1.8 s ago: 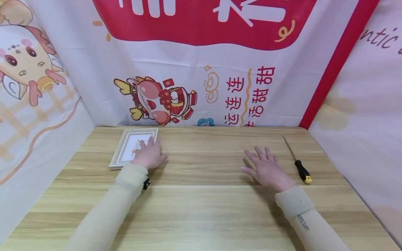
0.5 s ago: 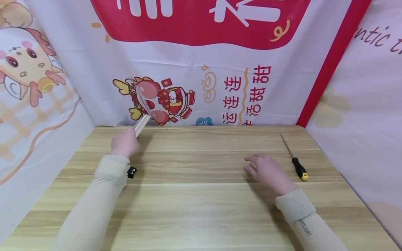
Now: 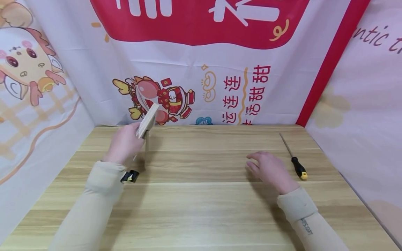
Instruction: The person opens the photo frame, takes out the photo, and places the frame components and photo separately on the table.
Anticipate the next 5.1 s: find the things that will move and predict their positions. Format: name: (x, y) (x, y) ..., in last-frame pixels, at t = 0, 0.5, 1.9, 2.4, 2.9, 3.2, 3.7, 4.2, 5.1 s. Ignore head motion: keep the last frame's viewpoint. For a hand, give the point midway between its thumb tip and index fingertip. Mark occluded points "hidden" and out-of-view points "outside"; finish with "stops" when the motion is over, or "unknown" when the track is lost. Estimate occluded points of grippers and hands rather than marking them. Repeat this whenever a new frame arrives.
white photo frame: (147, 124) (174, 129) (219, 161) (218, 162) (216, 167) stops
left hand: (142, 133) (162, 129) (203, 159) (202, 163) (200, 175) (200, 176) (198, 165) (201, 171) (201, 173)
right hand: (244, 160) (249, 156) (256, 156) (259, 158) (264, 158) (266, 158) (275, 157) (288, 160) (295, 166)

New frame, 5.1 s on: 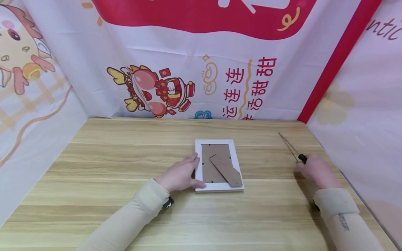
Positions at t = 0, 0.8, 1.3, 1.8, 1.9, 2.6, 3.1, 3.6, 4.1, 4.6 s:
black and yellow screwdriver: (299, 156) (267, 147) (246, 161) (243, 163) (243, 163) (239, 155) (231, 146) (218, 141) (205, 143) (198, 143)
right hand: (297, 164) (265, 152) (248, 165) (244, 167) (244, 167) (243, 160) (239, 153) (228, 147) (216, 144) (201, 140)

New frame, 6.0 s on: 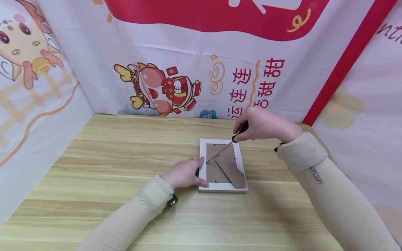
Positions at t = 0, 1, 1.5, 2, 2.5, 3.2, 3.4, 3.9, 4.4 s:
black and yellow screwdriver: (231, 142) (209, 138) (206, 138) (212, 138) (207, 138) (215, 138) (223, 140) (236, 147) (242, 150)
right hand: (232, 139) (200, 126) (195, 126) (204, 126) (195, 126) (210, 129) (223, 134) (240, 148) (247, 154)

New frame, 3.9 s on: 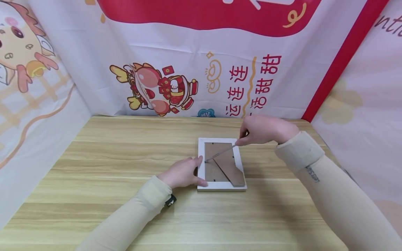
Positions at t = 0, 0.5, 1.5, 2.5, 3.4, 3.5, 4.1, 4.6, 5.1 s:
black and yellow screwdriver: (234, 146) (240, 148) (254, 143) (281, 150) (286, 154) (287, 154) (286, 155) (287, 155) (289, 156)
right hand: (237, 147) (244, 152) (256, 148) (280, 155) (286, 159) (285, 159) (285, 158) (285, 159) (282, 152)

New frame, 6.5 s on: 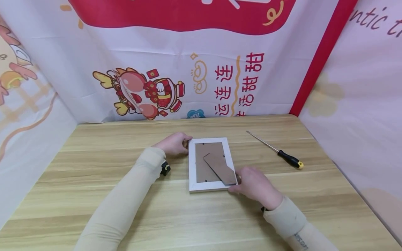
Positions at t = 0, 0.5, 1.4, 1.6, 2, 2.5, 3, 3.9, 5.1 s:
left hand: (189, 147) (189, 148) (180, 161) (178, 170) (177, 181) (180, 195) (180, 195) (183, 173) (184, 175)
right hand: (227, 186) (228, 185) (240, 168) (239, 168) (240, 155) (233, 148) (231, 150) (271, 143) (280, 158)

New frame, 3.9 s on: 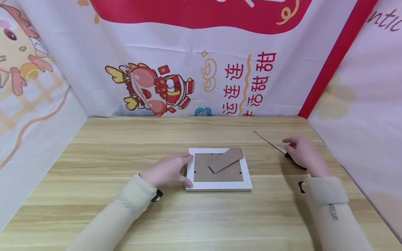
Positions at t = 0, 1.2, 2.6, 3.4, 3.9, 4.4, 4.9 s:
black and yellow screwdriver: (284, 153) (284, 155) (244, 164) (238, 166) (235, 167) (226, 157) (213, 156)
right hand: (280, 144) (288, 160) (248, 166) (242, 169) (240, 171) (232, 163) (218, 156)

